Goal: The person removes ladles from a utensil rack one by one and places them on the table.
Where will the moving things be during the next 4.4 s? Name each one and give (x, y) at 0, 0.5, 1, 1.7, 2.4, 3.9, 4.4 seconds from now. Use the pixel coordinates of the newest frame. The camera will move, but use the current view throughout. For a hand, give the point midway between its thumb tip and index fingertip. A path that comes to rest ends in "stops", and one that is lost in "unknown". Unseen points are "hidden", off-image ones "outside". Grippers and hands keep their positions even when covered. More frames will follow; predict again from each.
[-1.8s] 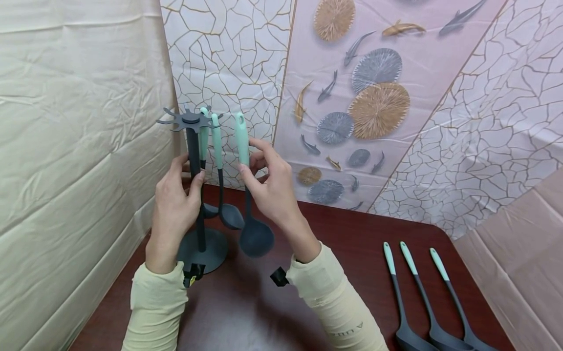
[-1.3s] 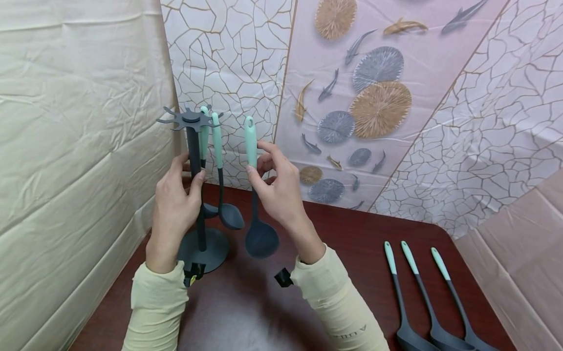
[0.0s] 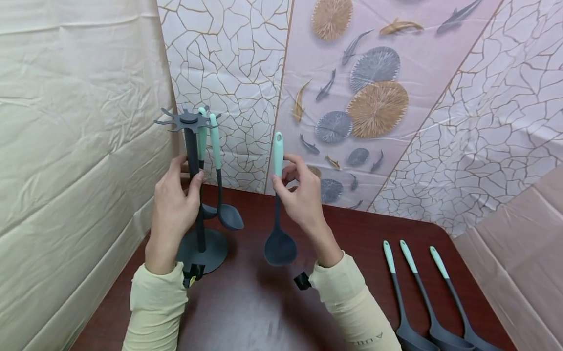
gray ladle with mint handle: (278, 207) (284, 209) (289, 214) (304, 223) (321, 226) (345, 247) (353, 254)
right hand: (282, 166) (289, 169) (296, 174) (312, 184) (329, 188) (355, 208) (360, 214)

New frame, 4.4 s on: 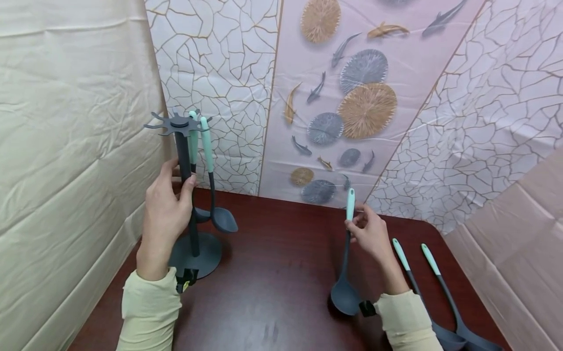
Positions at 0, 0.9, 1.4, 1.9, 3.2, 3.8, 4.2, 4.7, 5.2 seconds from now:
gray ladle with mint handle: (347, 253) (358, 267) (360, 270) (362, 276) (361, 287) (362, 290) stops
right hand: (353, 214) (362, 226) (363, 231) (364, 237) (361, 251) stops

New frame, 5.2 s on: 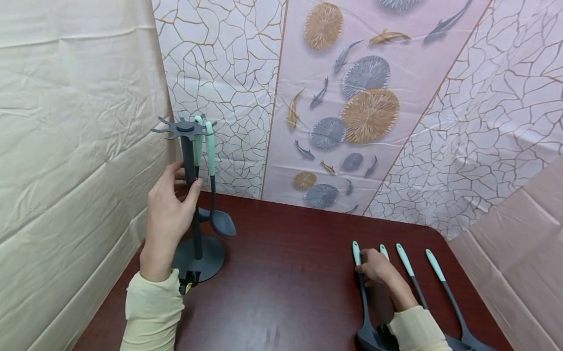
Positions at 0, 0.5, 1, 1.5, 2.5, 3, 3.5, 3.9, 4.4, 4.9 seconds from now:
right hand: (364, 258) (363, 247) (358, 229) (348, 226) (334, 216) (322, 213) unknown

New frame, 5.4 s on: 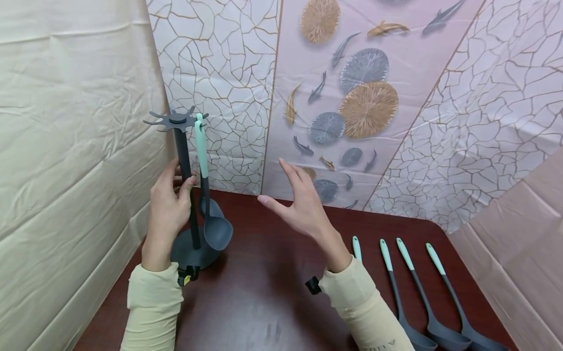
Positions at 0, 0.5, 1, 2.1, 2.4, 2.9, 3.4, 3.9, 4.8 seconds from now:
right hand: (275, 177) (267, 169) (256, 162) (223, 149) (216, 149) (209, 150) (208, 155) (210, 154) (215, 151)

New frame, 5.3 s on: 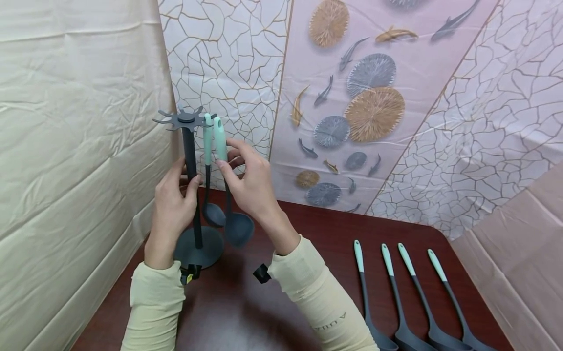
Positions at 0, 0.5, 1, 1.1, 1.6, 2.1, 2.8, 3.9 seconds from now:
gray ladle with mint handle: (227, 186) (234, 191) (241, 193) (243, 195) (259, 196) (269, 201) (285, 207) (304, 215)
right hand: (226, 150) (235, 154) (240, 157) (243, 158) (261, 159) (274, 164) (291, 170) (313, 177)

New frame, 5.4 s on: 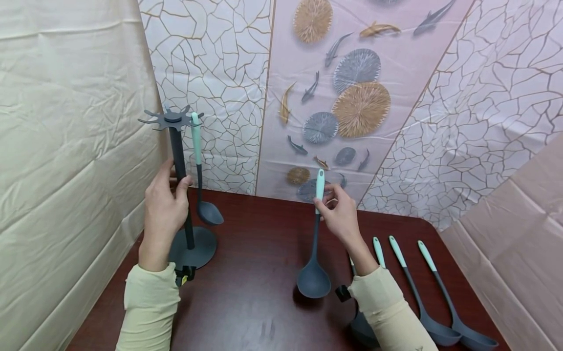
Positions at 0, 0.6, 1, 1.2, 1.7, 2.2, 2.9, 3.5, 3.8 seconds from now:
gray ladle with mint handle: (317, 235) (320, 245) (323, 253) (324, 257) (324, 265) (324, 271) (324, 275) (325, 278) (326, 280)
right hand: (322, 194) (325, 204) (326, 213) (326, 217) (327, 226) (327, 234) (326, 238) (328, 241) (328, 243)

